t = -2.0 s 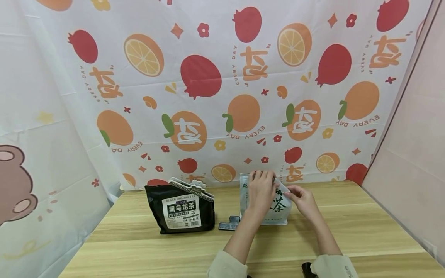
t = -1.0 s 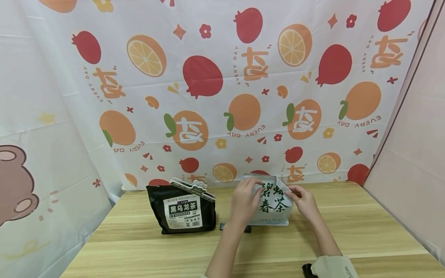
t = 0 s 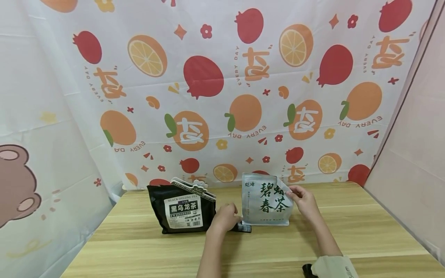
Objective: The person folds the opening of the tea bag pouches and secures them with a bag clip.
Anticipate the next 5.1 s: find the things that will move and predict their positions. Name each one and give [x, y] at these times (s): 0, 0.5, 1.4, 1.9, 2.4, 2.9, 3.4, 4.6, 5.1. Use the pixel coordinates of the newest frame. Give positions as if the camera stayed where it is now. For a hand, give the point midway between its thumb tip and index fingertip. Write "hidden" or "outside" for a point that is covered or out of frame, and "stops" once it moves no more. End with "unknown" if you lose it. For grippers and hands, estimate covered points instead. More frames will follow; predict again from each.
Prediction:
black bag clip: [238, 226] [238, 223] [240, 226] [242, 225] [241, 225] [245, 221] [251, 218] [261, 204] [267, 195]
left hand: [228, 218] [226, 219] [226, 226] [228, 224] [228, 224] [233, 219] [240, 216] [251, 200] [256, 192]

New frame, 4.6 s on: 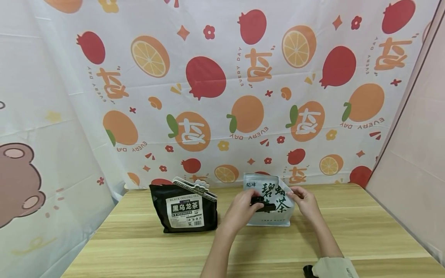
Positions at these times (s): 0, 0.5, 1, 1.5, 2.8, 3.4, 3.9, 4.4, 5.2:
black bag clip: [261, 205] [267, 195] [268, 181] [272, 174] [281, 170] [285, 175] [286, 179] [283, 181] [282, 183]
left hand: [251, 201] [257, 192] [260, 179] [264, 170] [273, 167] [274, 172] [280, 174] [284, 175] [284, 182]

